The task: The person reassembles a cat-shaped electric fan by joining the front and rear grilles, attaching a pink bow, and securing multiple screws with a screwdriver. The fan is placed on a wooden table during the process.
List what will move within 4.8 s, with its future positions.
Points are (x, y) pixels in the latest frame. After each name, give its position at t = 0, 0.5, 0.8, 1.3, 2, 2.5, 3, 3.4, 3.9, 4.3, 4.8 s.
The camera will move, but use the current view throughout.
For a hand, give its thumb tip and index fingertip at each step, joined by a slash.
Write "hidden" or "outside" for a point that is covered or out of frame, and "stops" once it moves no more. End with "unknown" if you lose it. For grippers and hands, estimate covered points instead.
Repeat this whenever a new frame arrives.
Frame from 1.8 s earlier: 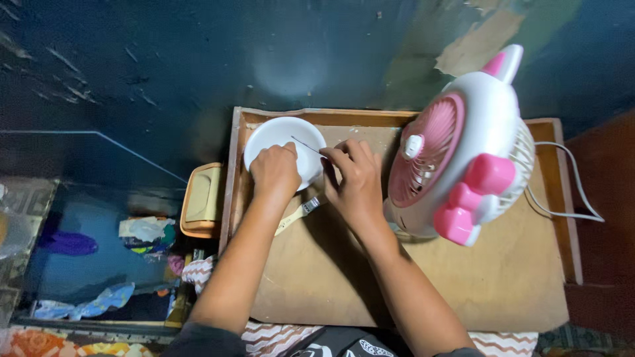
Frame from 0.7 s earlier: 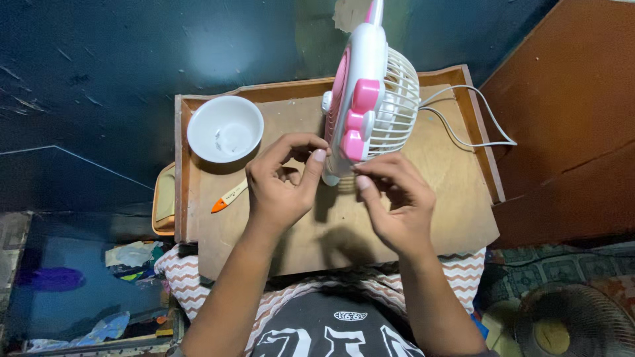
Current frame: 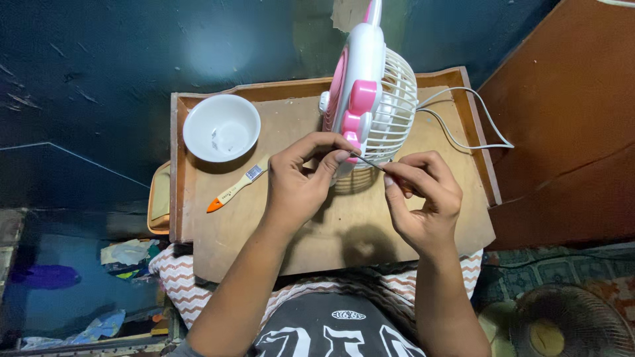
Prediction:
red-handled screwdriver: (383, 170) (385, 166) hidden hidden hidden hidden hidden hidden hidden hidden (378, 109)
small metal screw: (354, 155) (364, 146) (370, 137) (389, 109) (385, 105) (384, 108) (385, 102) (379, 103) (365, 99) (355, 94) (358, 95)
left hand: (346, 152)/(348, 144) (363, 151)/(360, 138) (366, 142)/(368, 129) (373, 112)/(362, 75) (378, 135)/(362, 74) (380, 134)/(364, 74) (379, 136)/(363, 75) (370, 130)/(357, 66) (351, 126)/(347, 65) (345, 125)/(342, 64) (346, 126)/(340, 64)
right hand: (388, 175)/(386, 163) (391, 171)/(374, 146) (395, 161)/(378, 135) (412, 138)/(400, 108) (411, 126)/(397, 101) (413, 127)/(396, 103) (414, 124)/(397, 100) (409, 121)/(391, 98) (396, 121)/(373, 95) (381, 117)/(364, 92) (376, 112)/(377, 100)

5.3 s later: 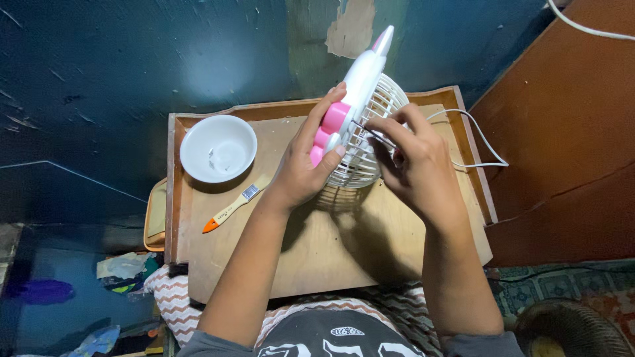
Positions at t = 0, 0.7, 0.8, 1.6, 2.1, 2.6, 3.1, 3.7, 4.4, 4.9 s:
red-handled screwdriver: (385, 142) (386, 139) (395, 147) (400, 143) (399, 139) (397, 143) (397, 143) (400, 145) (402, 143) (403, 137)
left hand: (343, 147)/(340, 91) (345, 149)/(341, 92) (345, 149)/(340, 92) (346, 147)/(340, 93) (344, 146)/(337, 91) (344, 147)/(338, 93) (344, 146)/(339, 91) (348, 145)/(340, 87) (354, 130)/(342, 95) (353, 128)/(340, 95)
right hand: (374, 145)/(368, 123) (387, 148)/(382, 129) (395, 159)/(384, 133) (404, 150)/(414, 142) (408, 146)/(413, 142) (408, 149)/(413, 147) (406, 151)/(411, 147) (410, 144)/(407, 146) (405, 151)/(414, 143) (408, 144)/(414, 141)

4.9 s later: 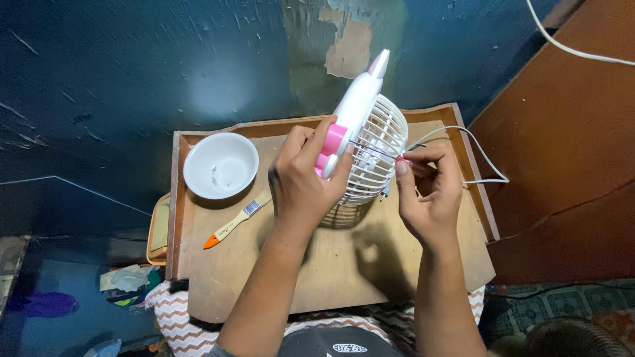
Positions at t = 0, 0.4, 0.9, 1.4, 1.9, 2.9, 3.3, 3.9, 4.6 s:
red-handled screwdriver: (396, 158) (392, 166) (390, 165) (388, 162) (390, 162) (385, 158) (393, 175) (299, 223) (300, 225)
left hand: (347, 149)/(334, 118) (347, 150)/(334, 117) (347, 148)/(333, 117) (347, 150)/(334, 118) (346, 150)/(334, 117) (344, 152)/(331, 112) (294, 162)/(292, 147) (223, 191)/(217, 185) (221, 185)/(223, 188)
right hand: (401, 164)/(407, 161) (398, 166)/(398, 165) (397, 160)/(391, 168) (391, 162)/(393, 162) (387, 167)/(395, 164) (388, 163)/(388, 159) (398, 174)/(396, 173) (303, 229)/(306, 223) (303, 229)/(307, 222)

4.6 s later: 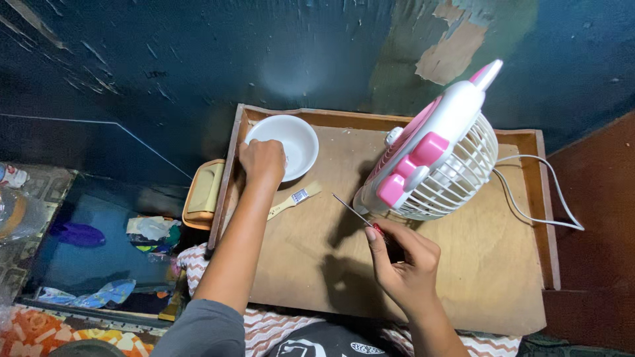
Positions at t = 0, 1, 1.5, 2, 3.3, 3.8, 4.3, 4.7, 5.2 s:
pink and white cat-shaped fan: (432, 155) (432, 155) (432, 155) (432, 155) (444, 146) stops
red-handled screwdriver: (369, 223) (382, 226) (475, 222) (488, 219) (491, 215) (470, 207) (466, 220) (453, 233) (465, 224)
small metal screw: hidden hidden (390, 207) (413, 217) (416, 199) (400, 196) (401, 196) hidden hidden
left hand: (279, 157)/(280, 161) (308, 148)/(309, 147) (380, 203)/(386, 193) (396, 218)/(409, 207) (400, 202)/(398, 166) (386, 202)/(396, 167) (388, 202)/(396, 170) (397, 201)/(397, 169) (398, 200)/(397, 168)
right hand: (372, 228)/(377, 222) (382, 231)/(386, 226) (426, 225)/(444, 232) (419, 218)/(457, 227) (422, 202)/(456, 218) (405, 197)/(440, 213) (408, 199)/(438, 222) (414, 215)/(424, 215) (422, 222)/(439, 228)

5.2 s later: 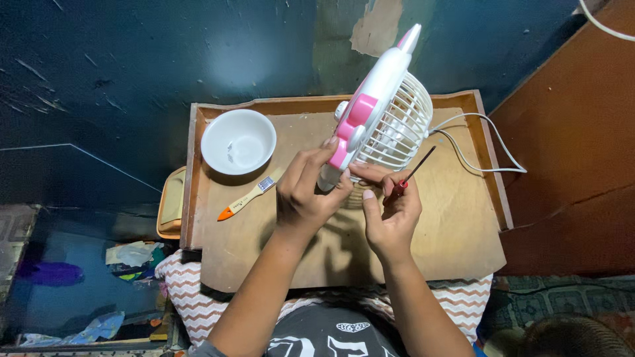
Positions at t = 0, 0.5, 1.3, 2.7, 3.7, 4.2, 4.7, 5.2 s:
red-handled screwdriver: (405, 181) (389, 184) (386, 185) (386, 187) (386, 189) (385, 187) stops
right hand: (368, 188)/(383, 191) (398, 187)/(394, 183) (393, 188)/(391, 183) (389, 190)/(395, 190) (394, 190)/(391, 191) (392, 185)/(388, 192) stops

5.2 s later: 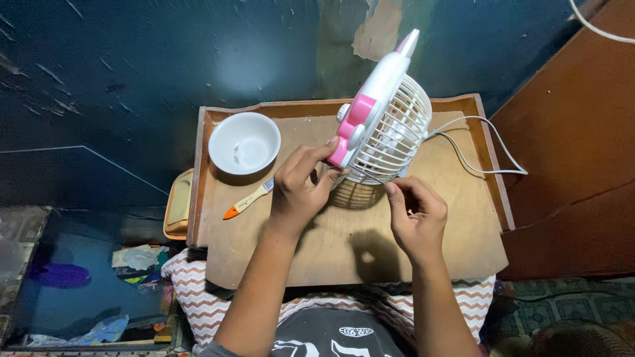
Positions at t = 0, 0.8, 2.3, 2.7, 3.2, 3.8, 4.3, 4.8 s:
red-handled screwdriver: (384, 183) (386, 184) (382, 184) (384, 182) (400, 189) (314, 220) (291, 209) (292, 212)
left hand: (336, 172)/(335, 141) (335, 170)/(334, 142) (342, 171)/(334, 147) (338, 167)/(332, 149) (329, 175)/(318, 141) (232, 159)/(235, 154) (240, 158)/(246, 154) (230, 167)/(230, 167)
right hand: (390, 185)/(391, 189) (389, 183)/(386, 189) (385, 183)/(388, 183) (389, 180)/(381, 194) (407, 188)/(401, 200) (320, 220)/(324, 222) (298, 214)/(296, 214) (299, 216)/(296, 216)

